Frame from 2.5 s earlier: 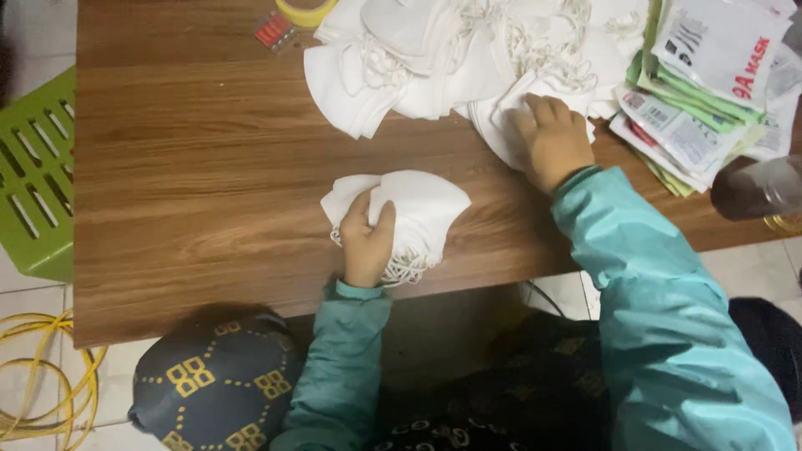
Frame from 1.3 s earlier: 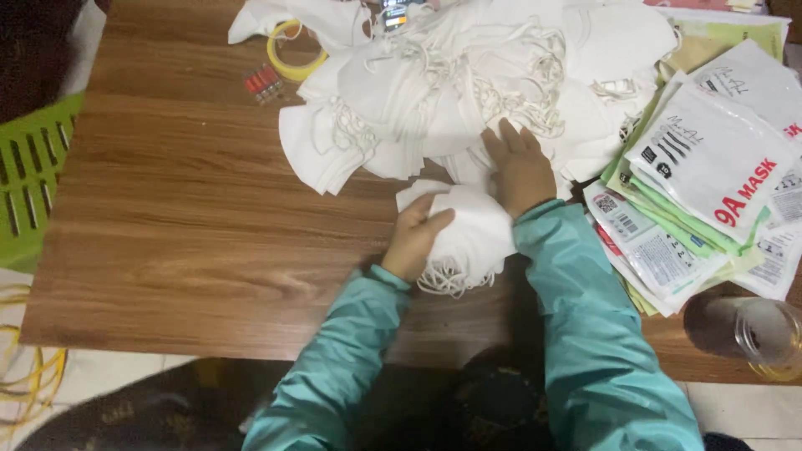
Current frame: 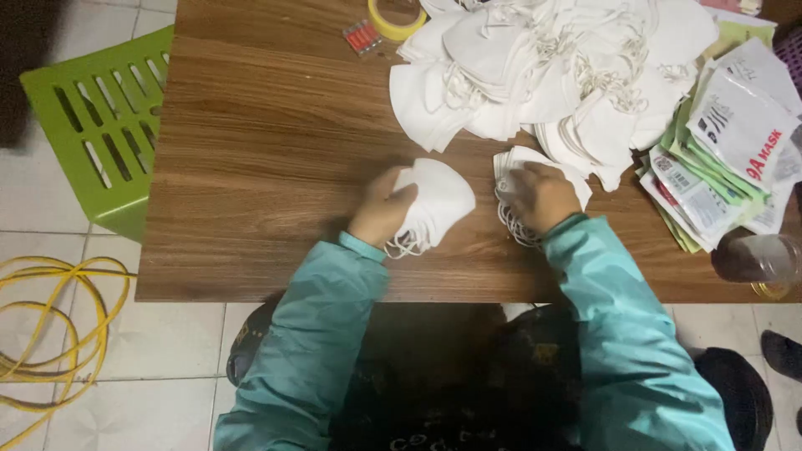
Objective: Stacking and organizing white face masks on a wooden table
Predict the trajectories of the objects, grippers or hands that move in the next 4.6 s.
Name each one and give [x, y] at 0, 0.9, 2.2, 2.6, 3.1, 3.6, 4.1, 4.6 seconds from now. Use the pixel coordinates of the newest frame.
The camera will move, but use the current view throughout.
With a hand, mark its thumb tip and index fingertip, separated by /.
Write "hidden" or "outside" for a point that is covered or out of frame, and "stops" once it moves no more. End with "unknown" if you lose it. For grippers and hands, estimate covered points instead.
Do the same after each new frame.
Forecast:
stack of white face masks: [430, 204] [285, 145] [377, 188] [392, 200] [392, 202] [401, 217] [405, 222] [399, 203]
fanned stack of white face masks: [536, 190] [489, 159] stops
white folded face mask: [422, 105] [377, 108] [394, 114] stops
white folded face mask: hidden hidden hidden [493, 194] [479, 202] [432, 215] [424, 218] [474, 156]
left hand: [416, 187]/[415, 168] [247, 142]/[243, 128] [358, 171]/[356, 162] [372, 185]/[372, 174] [372, 186]/[377, 178] [390, 192]/[396, 188] [402, 200]/[404, 199] [371, 182]/[377, 177]
right hand: [512, 203]/[510, 172] [395, 163]/[371, 136] [488, 178]/[493, 152] [492, 196]/[489, 167] [485, 166]/[486, 159] [437, 188]/[442, 180] [429, 191]/[432, 184] [512, 134]/[518, 132]

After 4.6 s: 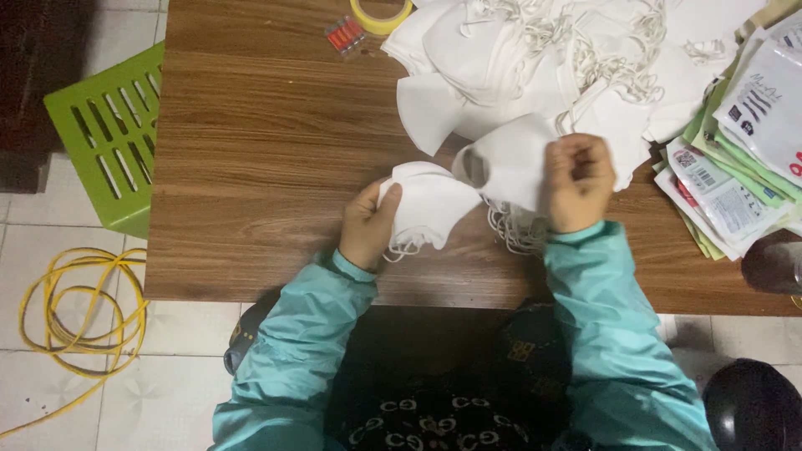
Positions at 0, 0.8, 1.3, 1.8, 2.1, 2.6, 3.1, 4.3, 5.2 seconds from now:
stack of white face masks: [427, 208] [436, 227] [446, 248] [445, 245] [458, 242] [438, 230] [438, 235] [440, 232] [445, 222]
white folded face mask: [511, 163] [448, 234] [453, 245] [456, 225] [513, 181] [464, 244] [464, 230] hidden hidden
left hand: [400, 186]/[405, 179] [429, 208]/[429, 199] [437, 215]/[443, 213] [445, 228]/[444, 221] [444, 223]/[443, 213] [433, 215]/[434, 203] [422, 205]/[433, 203] [423, 210]/[438, 205] [437, 197]/[442, 190]
right hand: [555, 141]/[562, 140] [449, 201]/[458, 195] [452, 204]/[448, 198] [461, 184]/[460, 180] [548, 146]/[542, 148] [460, 218]/[463, 209] [466, 203]/[475, 190] [532, 190]/[539, 159] [532, 187]/[540, 160]

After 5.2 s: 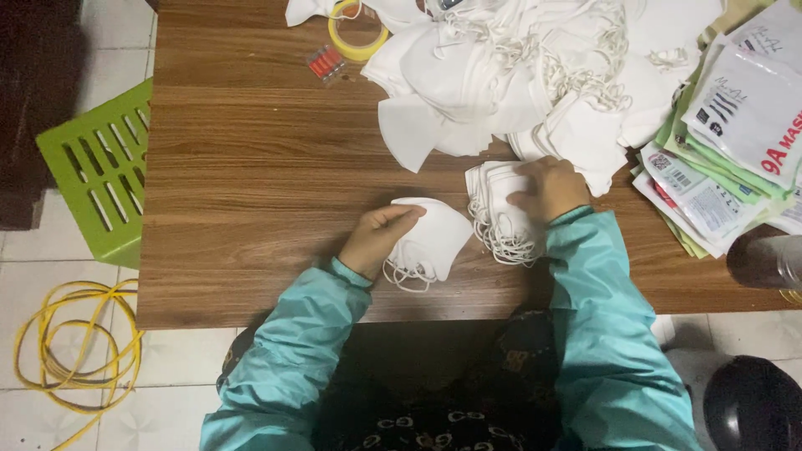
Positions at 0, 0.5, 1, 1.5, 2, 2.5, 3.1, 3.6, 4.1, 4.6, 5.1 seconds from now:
white folded face mask: [521, 200] [520, 205] [459, 244] [448, 238] [431, 234] [430, 226] hidden hidden hidden hidden hidden
white folded face mask: hidden hidden hidden hidden [518, 206] [503, 211] [452, 244] [444, 238] [441, 237] [429, 231] hidden
white folded face mask: hidden hidden hidden hidden hidden hidden hidden hidden [520, 205] [494, 223] [449, 244]
left hand: [419, 214]/[423, 207] [417, 214]/[420, 209] [436, 234]/[436, 224] [421, 217]/[422, 215] [411, 214]/[410, 215] [405, 210]/[414, 203] [420, 218]/[434, 216] [416, 216]/[426, 217] [415, 215]/[426, 213] [410, 214]/[420, 211] [417, 217]/[430, 215]
right hand: [513, 199]/[520, 172] [522, 186]/[520, 176] [454, 215]/[452, 203] [512, 205]/[520, 167] [517, 191]/[524, 178] [516, 178]/[517, 173] [453, 212]/[456, 207] [509, 190]/[522, 164] [520, 188]/[524, 171] [494, 192]/[499, 181] [447, 215]/[449, 205]

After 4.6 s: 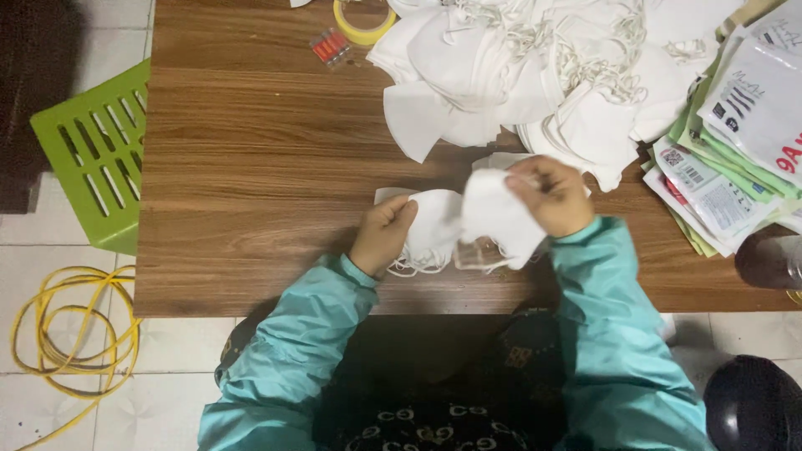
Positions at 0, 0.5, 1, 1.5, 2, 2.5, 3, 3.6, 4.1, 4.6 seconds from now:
stack of white face masks: [424, 228] [433, 235] [436, 235] [436, 236] [426, 233] [438, 241] [433, 238] [434, 238] [429, 233] [440, 241]
white folded face mask: [501, 215] [454, 235] [449, 232] [449, 232] [434, 228] hidden hidden hidden hidden hidden
white folded face mask: hidden hidden hidden [527, 195] [501, 232] [458, 243] [444, 234] [444, 234] [436, 230] hidden
white folded face mask: hidden hidden hidden hidden hidden hidden hidden [524, 198] [505, 207] [457, 244]
right hand: [502, 183]/[508, 172] [453, 206]/[455, 195] [514, 186]/[528, 158] [516, 186]/[527, 172] [488, 214]/[490, 202] [445, 228]/[449, 221] [474, 193]/[481, 175] [520, 184]/[530, 157] [518, 172]/[524, 163] [452, 215]/[452, 207]

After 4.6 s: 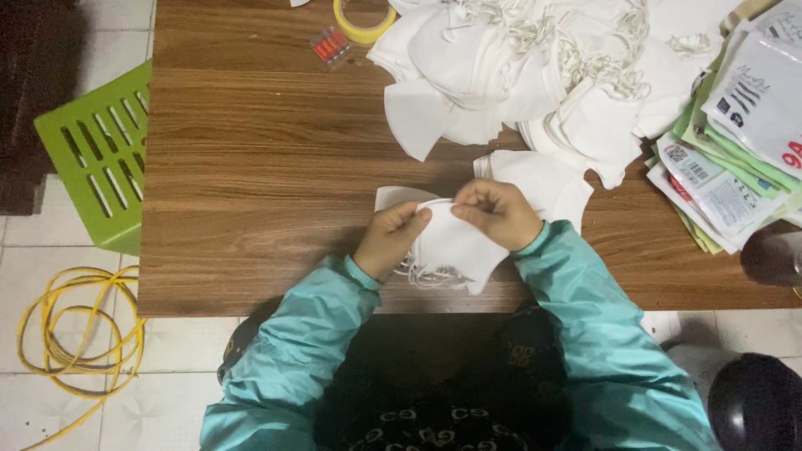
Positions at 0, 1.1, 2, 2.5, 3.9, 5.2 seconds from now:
white folded face mask: hidden [527, 194] [464, 230] [452, 233] [449, 239] hidden
white folded face mask: hidden hidden hidden hidden [541, 202] [459, 247]
right hand: [453, 214]/[454, 206] [507, 188]/[533, 139] [453, 222]/[457, 220] [436, 226]/[447, 225] [542, 195]/[547, 170] [457, 212]/[456, 202]

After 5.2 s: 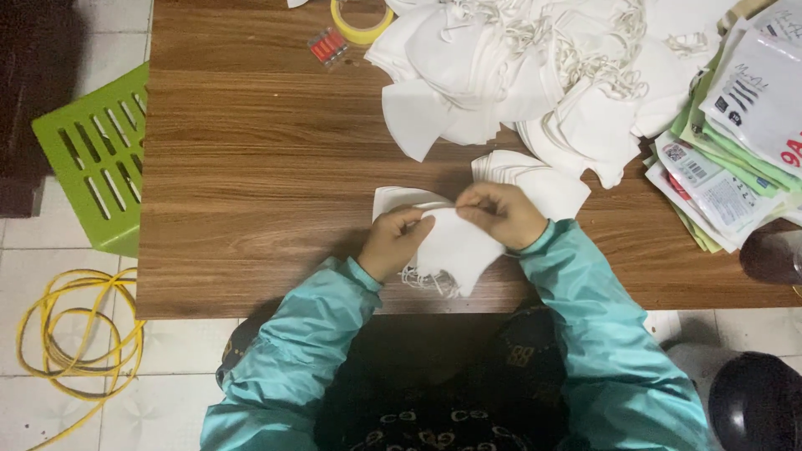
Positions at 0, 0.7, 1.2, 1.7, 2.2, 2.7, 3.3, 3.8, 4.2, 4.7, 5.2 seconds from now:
white folded face mask: [459, 247] [444, 234] [447, 228] [446, 227] hidden hidden hidden hidden hidden hidden hidden
white folded face mask: hidden hidden [538, 201] [542, 203] [485, 240] [465, 247] [456, 237] [453, 237] [446, 227] hidden hidden
white folded face mask: hidden hidden hidden hidden hidden hidden hidden [543, 200] [538, 190] [470, 237] [454, 236]
left hand: [433, 218]/[435, 222] [420, 209]/[424, 205] [423, 208]/[428, 199] [423, 208]/[432, 203] [430, 209]/[441, 212] [433, 220]/[443, 228] [427, 213]/[435, 216] [423, 212]/[431, 216] [418, 206]/[429, 207] [424, 210]/[432, 211] [429, 212]/[436, 215]
right hand: [456, 212]/[455, 201] [534, 202]/[542, 167] [534, 202]/[537, 166] [544, 182]/[549, 170] [479, 208]/[481, 195] [454, 220]/[457, 207] [526, 200]/[539, 163] [534, 196]/[551, 163] [556, 157]/[564, 149] [462, 208]/[464, 198] [506, 181]/[510, 163]

